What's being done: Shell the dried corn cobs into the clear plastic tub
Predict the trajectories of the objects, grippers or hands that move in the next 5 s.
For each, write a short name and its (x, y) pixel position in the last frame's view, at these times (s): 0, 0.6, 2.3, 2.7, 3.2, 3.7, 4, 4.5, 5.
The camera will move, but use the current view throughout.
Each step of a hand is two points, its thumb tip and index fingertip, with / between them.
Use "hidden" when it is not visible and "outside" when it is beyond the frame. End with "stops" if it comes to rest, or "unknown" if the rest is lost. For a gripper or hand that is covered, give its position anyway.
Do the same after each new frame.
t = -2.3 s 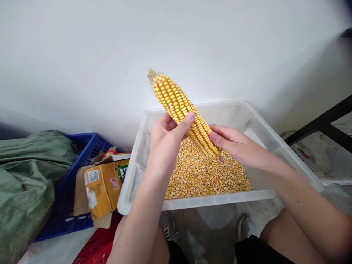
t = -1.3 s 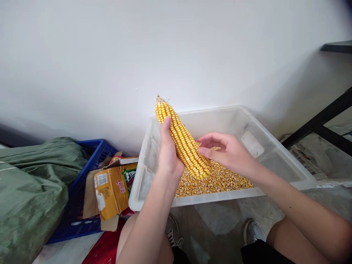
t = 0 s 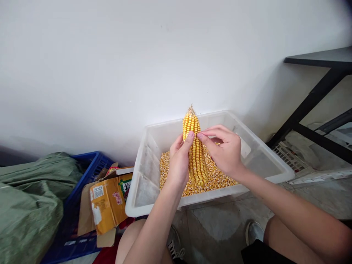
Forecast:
dried yellow corn cob: (195, 149) (190, 146) (173, 148) (174, 149) (169, 144) (174, 141) (173, 140) (173, 138) (171, 142)
small pink-handled screwdriver: (216, 162) (216, 162) (215, 138) (205, 161) (207, 168) (207, 171) (205, 174) (201, 173) (199, 171)
left hand: (194, 134)/(196, 130) (208, 150)/(197, 134) (165, 137)/(171, 136) (174, 139)/(170, 134) (177, 140)/(158, 128) (184, 142)/(164, 125) (185, 143)/(168, 127) (185, 143)/(166, 126) (180, 142)/(166, 128)
right hand: (201, 135)/(199, 136) (211, 129)/(208, 126) (211, 130)/(208, 134) (206, 157)/(203, 163) (207, 165)/(208, 173) (207, 168)/(219, 179) (207, 173)/(217, 184) (199, 177)/(193, 176) (199, 173)/(191, 170)

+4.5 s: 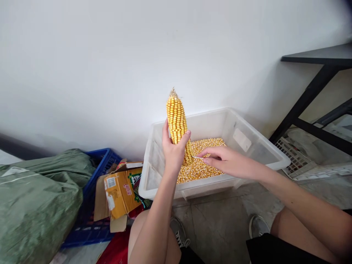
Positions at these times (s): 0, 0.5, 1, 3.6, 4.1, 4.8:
dried yellow corn cob: (179, 128) (177, 132) (180, 136) (185, 137) stops
small pink-handled screwdriver: (203, 158) (202, 158) (204, 159) hidden (203, 148) (198, 153)
left hand: (190, 132)/(173, 118) (185, 131)/(173, 121) (188, 132)/(176, 123) (189, 131)/(183, 133) stops

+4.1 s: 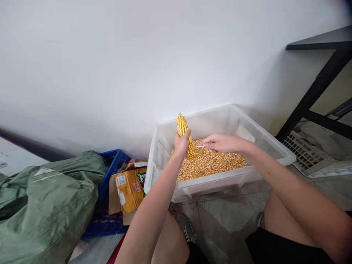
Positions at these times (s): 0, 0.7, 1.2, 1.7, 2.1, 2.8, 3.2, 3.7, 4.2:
dried yellow corn cob: (186, 136) (186, 134) (184, 135) (189, 135) (191, 135) (191, 135) (194, 136) (188, 133) (184, 133)
small pink-handled screwdriver: (203, 146) (198, 152) (202, 149) (204, 146) (205, 147) (200, 151) (202, 154) (200, 154) (197, 155)
left hand: (190, 130)/(186, 132) (192, 131)/(185, 134) (189, 131)/(182, 134) (193, 130)/(189, 132) (196, 131)/(191, 133) (196, 132)/(189, 134) (200, 134)/(193, 135) (195, 132)/(187, 132) (189, 130)/(183, 132)
right hand: (203, 146)/(201, 150) (202, 154)/(201, 160) (200, 160)/(196, 161) (204, 149)/(198, 146) (206, 152)/(201, 154) (204, 157)/(201, 159) (206, 157)/(202, 159) (197, 162)/(195, 164) (198, 163)/(189, 155)

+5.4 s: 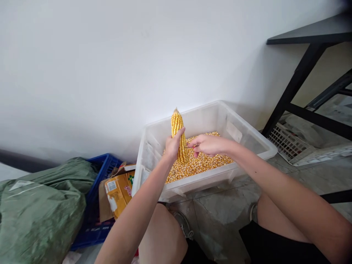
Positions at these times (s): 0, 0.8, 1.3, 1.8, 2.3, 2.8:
right hand: (195, 154)/(186, 149) (196, 157)/(193, 159) (186, 158)/(182, 157) (189, 153)/(184, 153) (192, 144)/(186, 141) (195, 149)/(192, 152)

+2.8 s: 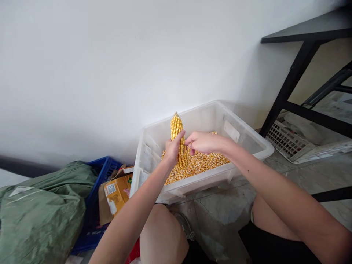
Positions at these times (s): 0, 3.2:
small pink-handled screwdriver: (190, 147) (198, 144)
right hand: (192, 150)/(189, 154) (193, 146)/(187, 144)

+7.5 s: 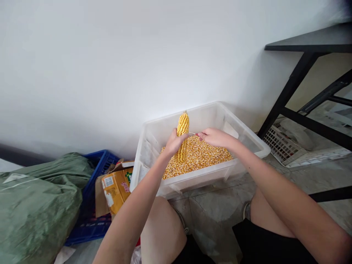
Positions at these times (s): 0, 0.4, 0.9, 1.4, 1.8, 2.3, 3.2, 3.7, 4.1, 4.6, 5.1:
small pink-handled screwdriver: (199, 135) (200, 136) (207, 132) (204, 133) (203, 133) (203, 134) (200, 140) (200, 143) (199, 142) (203, 146) (199, 142)
right hand: (198, 134)/(203, 142) (198, 140)/(201, 146) (207, 132)/(210, 139) (204, 133)/(210, 141) (204, 132)/(210, 140) (203, 133)/(208, 140) (196, 138)/(201, 145) (197, 142)/(198, 147) (195, 140)/(200, 149) (194, 140)/(194, 144) (201, 144)/(202, 148)

